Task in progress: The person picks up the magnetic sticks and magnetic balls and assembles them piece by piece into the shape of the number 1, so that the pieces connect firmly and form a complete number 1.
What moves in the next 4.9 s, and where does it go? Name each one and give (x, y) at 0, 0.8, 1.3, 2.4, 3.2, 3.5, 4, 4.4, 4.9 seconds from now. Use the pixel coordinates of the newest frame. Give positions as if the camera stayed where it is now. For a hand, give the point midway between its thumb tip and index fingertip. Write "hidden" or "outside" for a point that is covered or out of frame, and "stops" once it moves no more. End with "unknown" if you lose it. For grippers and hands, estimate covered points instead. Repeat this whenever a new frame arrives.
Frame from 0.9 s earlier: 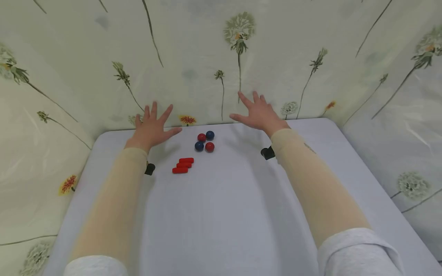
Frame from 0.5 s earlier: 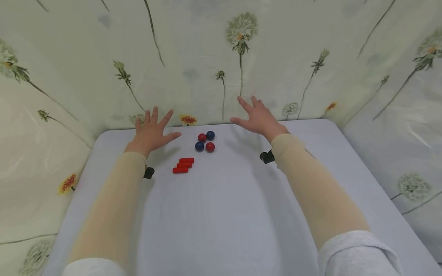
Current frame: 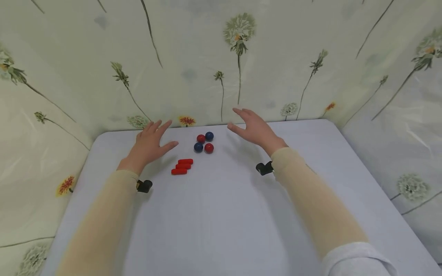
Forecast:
red magnetic ball: (209, 148) (209, 148) (209, 148) (209, 148) (209, 148) (209, 147) (212, 149) (220, 151) (225, 152)
left hand: (185, 132) (181, 151) (185, 164) (184, 170) stops
right hand: (239, 119) (233, 137) (229, 143) (219, 146) (217, 147) (217, 147) (220, 149) (228, 149) (233, 151)

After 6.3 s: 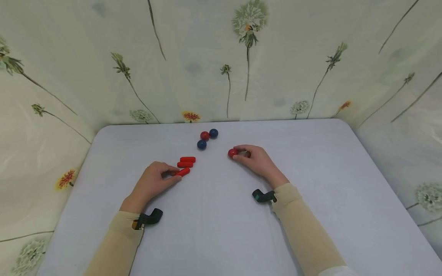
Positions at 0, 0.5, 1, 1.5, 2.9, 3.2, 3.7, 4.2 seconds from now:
red magnetic stick: (183, 172) (189, 174) (198, 173) (207, 172) (221, 165) (224, 165) (226, 162) (226, 161)
left hand: (190, 174) (195, 175) (204, 174) (213, 174) (227, 167) (229, 166) stops

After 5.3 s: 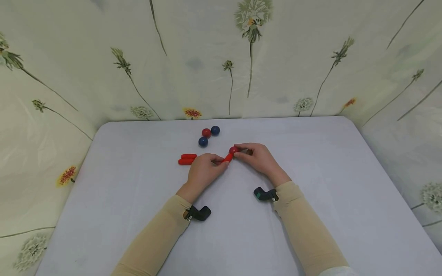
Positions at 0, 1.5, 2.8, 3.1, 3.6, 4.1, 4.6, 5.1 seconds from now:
left hand: (234, 161) (232, 157) (212, 143) stops

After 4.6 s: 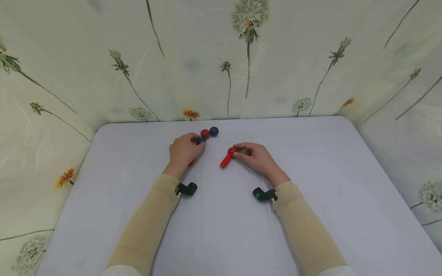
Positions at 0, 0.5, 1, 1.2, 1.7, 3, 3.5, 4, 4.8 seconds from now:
blue magnetic ball: (200, 141) (201, 142) (201, 144) (199, 145) (198, 149) (209, 169) (211, 170) (214, 172) (217, 171)
left hand: (211, 140) (212, 141) (211, 142) (210, 143) (208, 148) (219, 167) (221, 169) (223, 171) (225, 170)

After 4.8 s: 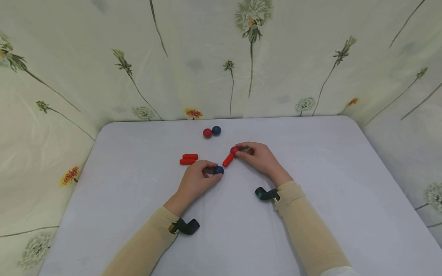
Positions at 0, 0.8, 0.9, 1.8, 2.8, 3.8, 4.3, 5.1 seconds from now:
left hand: (228, 169) (230, 168) (230, 167) (229, 167) (229, 166) (204, 162) (194, 159) (194, 160)

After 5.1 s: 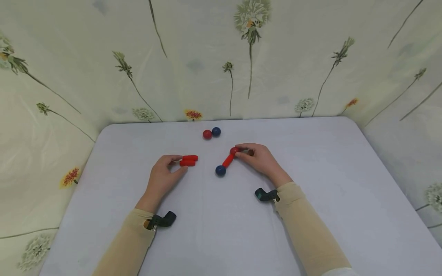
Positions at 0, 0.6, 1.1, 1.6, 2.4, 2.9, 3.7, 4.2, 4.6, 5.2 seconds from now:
red magnetic stick: (187, 163) (187, 164) (188, 164) (188, 166) (198, 173) (203, 177) (208, 179) stops
left hand: (194, 161) (195, 164) (196, 165) (197, 166) (207, 173) (212, 177) (218, 180) stops

